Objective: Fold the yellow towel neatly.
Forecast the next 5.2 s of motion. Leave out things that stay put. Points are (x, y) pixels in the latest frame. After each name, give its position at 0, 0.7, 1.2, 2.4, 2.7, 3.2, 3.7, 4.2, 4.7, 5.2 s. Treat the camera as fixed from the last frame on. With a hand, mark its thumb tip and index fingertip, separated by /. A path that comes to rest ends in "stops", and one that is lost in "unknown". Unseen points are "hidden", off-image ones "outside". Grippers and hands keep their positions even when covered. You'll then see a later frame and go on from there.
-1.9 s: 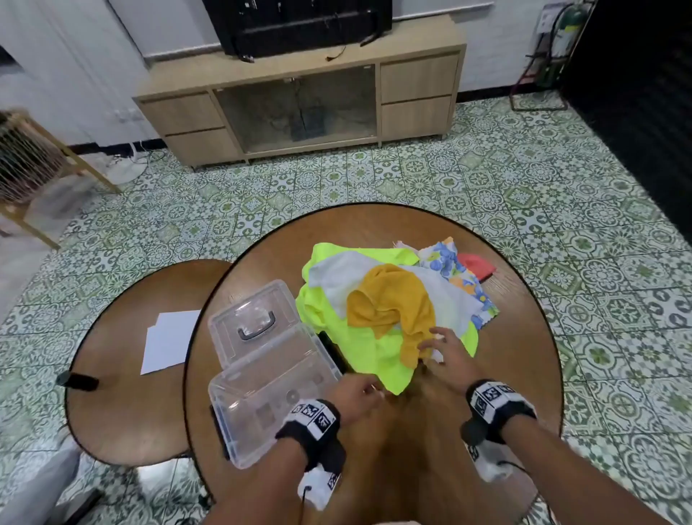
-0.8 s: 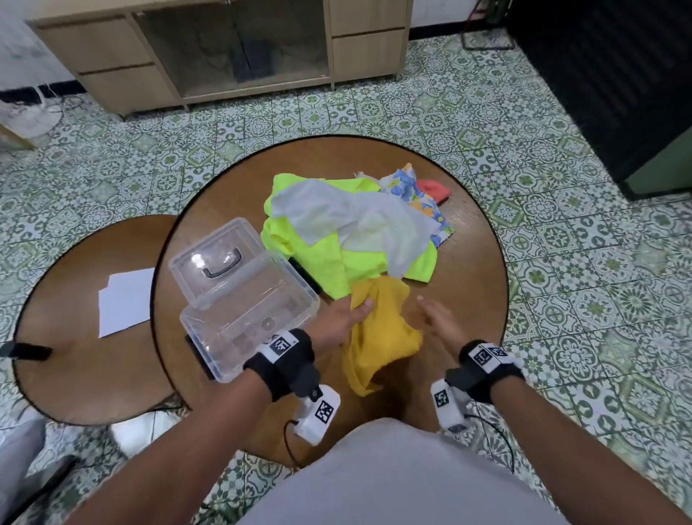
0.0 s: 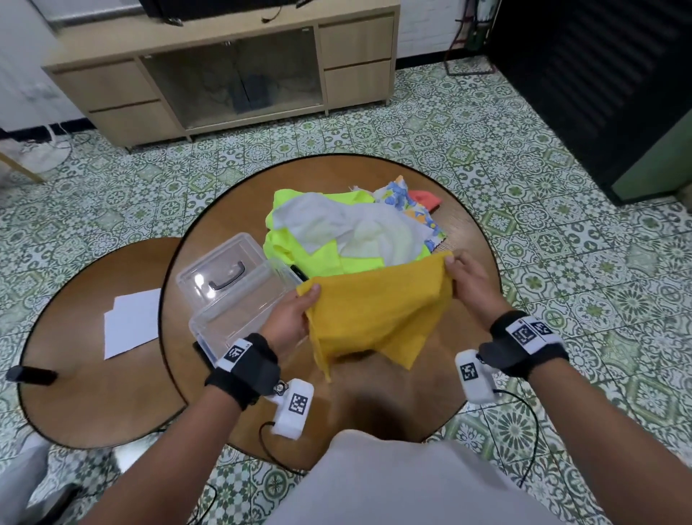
yellow towel: (376, 311) (402, 248) (401, 341) (406, 364) (400, 358) (400, 360) (407, 368) (412, 347) (430, 331) (452, 259)
left hand: (320, 285)/(336, 285) (345, 189)/(349, 187) (358, 350)/(358, 350) (374, 376)/(371, 380) (350, 347)/(355, 335) (368, 309)/(372, 312) (381, 328)/(377, 334) (375, 296)/(374, 304) (373, 306)/(369, 306) (371, 254)/(374, 255)
right hand: (446, 255)/(445, 266) (462, 195)/(473, 188) (449, 377)/(446, 365) (450, 347)/(442, 349) (441, 326)/(439, 326) (443, 341)/(439, 342) (474, 345)/(466, 346) (476, 328)/(470, 326) (494, 305)/(484, 292) (535, 268)/(524, 258)

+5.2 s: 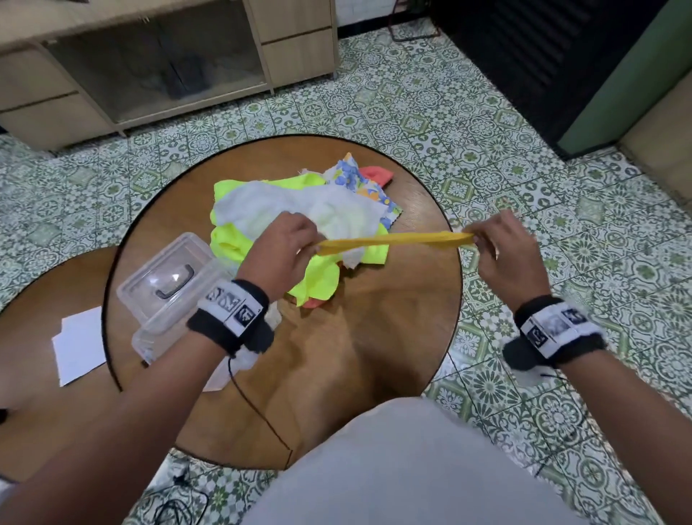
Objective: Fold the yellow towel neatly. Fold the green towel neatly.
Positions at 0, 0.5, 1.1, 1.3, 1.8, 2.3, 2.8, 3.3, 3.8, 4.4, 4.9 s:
yellow towel: (395, 239) (382, 348) (379, 323) (378, 324) (369, 340) (280, 373) (246, 367) (273, 385) stops
neon green towel: (319, 276) (319, 276) (319, 276) (319, 276) (319, 276) (319, 276) (319, 276) (377, 218) (366, 234) (380, 194) (389, 310)
left hand: (314, 244)/(318, 244) (320, 412)/(327, 406) (324, 319)/(322, 319) (329, 319)/(322, 314) (314, 348)/(312, 346) (229, 398)/(214, 399) (302, 340)/(298, 324) (291, 239)/(292, 220) (281, 212)/(280, 181) (248, 164)/(255, 164) (279, 318)/(287, 324)
right hand: (482, 238)/(471, 228) (451, 385)/(441, 384) (422, 299)/(418, 295) (423, 301)/(417, 297) (404, 313)/(403, 307) (339, 315)/(332, 306) (324, 288)/(320, 289) (425, 157)/(391, 155) (512, 104)/(487, 94) (533, 94)/(516, 85) (529, 297)/(519, 287)

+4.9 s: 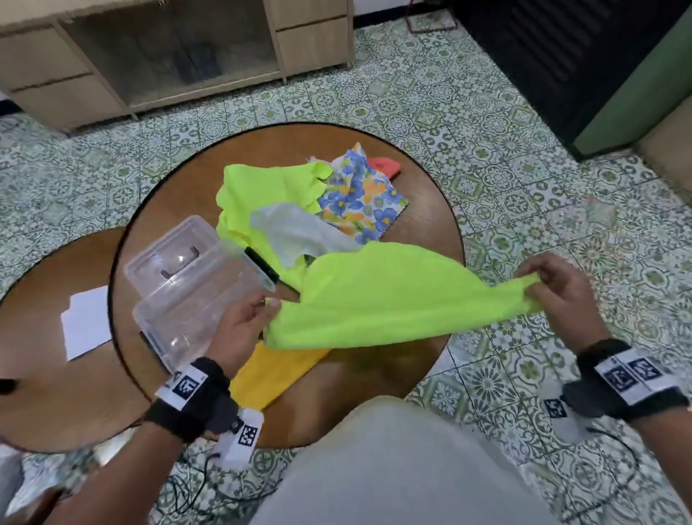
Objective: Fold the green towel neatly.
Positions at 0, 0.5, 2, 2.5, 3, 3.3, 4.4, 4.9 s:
neon green towel: (389, 300) (382, 335) (384, 321) (394, 227) (395, 233) (377, 231) (344, 256) (391, 308)
left hand: (279, 300)/(287, 305) (304, 323)/(304, 329) (288, 279)/(298, 275) (269, 220)/(278, 219) (273, 198)/(269, 192) (345, 198)/(345, 197) (289, 232)/(301, 217) (382, 288)/(377, 271)
right hand: (529, 291)/(519, 280) (473, 340)/(462, 330) (477, 268)/(472, 267) (517, 213)/(515, 202) (523, 176)/(521, 169) (420, 200)/(416, 191) (397, 242)/(404, 234) (366, 254)/(372, 235)

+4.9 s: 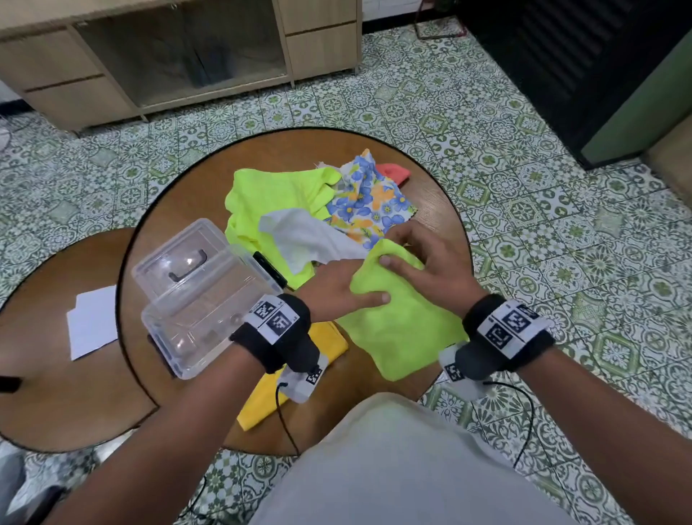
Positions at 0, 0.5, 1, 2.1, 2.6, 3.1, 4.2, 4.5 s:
neon green towel: (400, 316) (374, 312) (396, 373) (412, 297) (416, 297) (420, 304) (419, 311) (419, 311)
neon green towel: (270, 199) (270, 199) (270, 199) (270, 199) (270, 199) (270, 199) (273, 154) (279, 104)
left hand: (395, 298)/(388, 279) (345, 295)/(343, 287) (367, 362)/(363, 357) (433, 347)/(413, 324) (434, 343)/(422, 331) (432, 355)/(421, 347) (266, 123)/(254, 121) (287, 86)/(285, 72)
right hand: (378, 264)/(385, 244) (434, 287)/(422, 281) (426, 344)/(427, 333) (454, 293)/(459, 286) (466, 303)/(467, 288) (467, 309)/(473, 294) (383, 260)/(376, 247) (347, 113)/(352, 96)

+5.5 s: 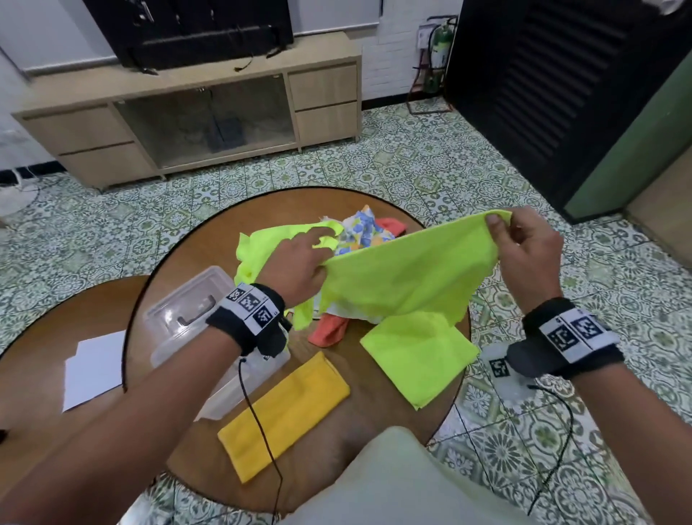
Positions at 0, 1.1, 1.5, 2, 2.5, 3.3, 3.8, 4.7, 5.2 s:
neon green towel: (411, 273) (405, 233) (402, 259) (406, 264) (385, 255) (364, 274) (381, 263) (472, 222) (496, 203)
left hand: (321, 270)/(325, 267) (254, 150)/(267, 153) (349, 130)/(360, 144) (402, 180)/(398, 174) (392, 177)/(378, 169) (356, 204)/(362, 178) (395, 223)/(378, 190) (396, 273)/(381, 267) (419, 303)/(406, 288)
right hand: (492, 215)/(487, 220) (580, 146)/(580, 141) (483, 157)/(470, 147) (410, 177)/(409, 158) (406, 237)/(400, 228) (407, 283)/(421, 284) (414, 240)/(413, 189) (485, 162)/(492, 144) (505, 116)/(515, 98)

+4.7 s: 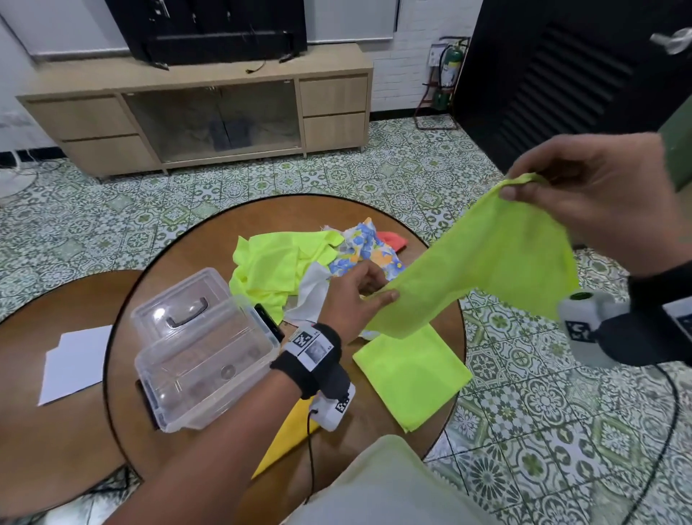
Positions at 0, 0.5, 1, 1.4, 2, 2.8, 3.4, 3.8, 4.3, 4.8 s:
neon green towel: (481, 251) (507, 233) (476, 240) (473, 242) (432, 266) (401, 284) (373, 287) (369, 290) (369, 299) (354, 342)
left hand: (397, 294)/(381, 286) (417, 325)/(405, 308) (383, 311)/(377, 305) (329, 313)/(330, 310) (274, 320)/(263, 315) (252, 306)/(267, 306) (227, 303)/(227, 298) (227, 302)/(223, 279) (294, 272)/(285, 286) (362, 268)/(353, 280)
right hand: (499, 192)/(508, 175) (524, 148)/(535, 130) (496, 146)/(506, 133) (519, 149)/(529, 137) (510, 182)/(522, 168) (491, 219)/(500, 209) (470, 237)/(475, 224) (494, 240)/(497, 228) (443, 264)/(450, 262) (363, 278)/(365, 275)

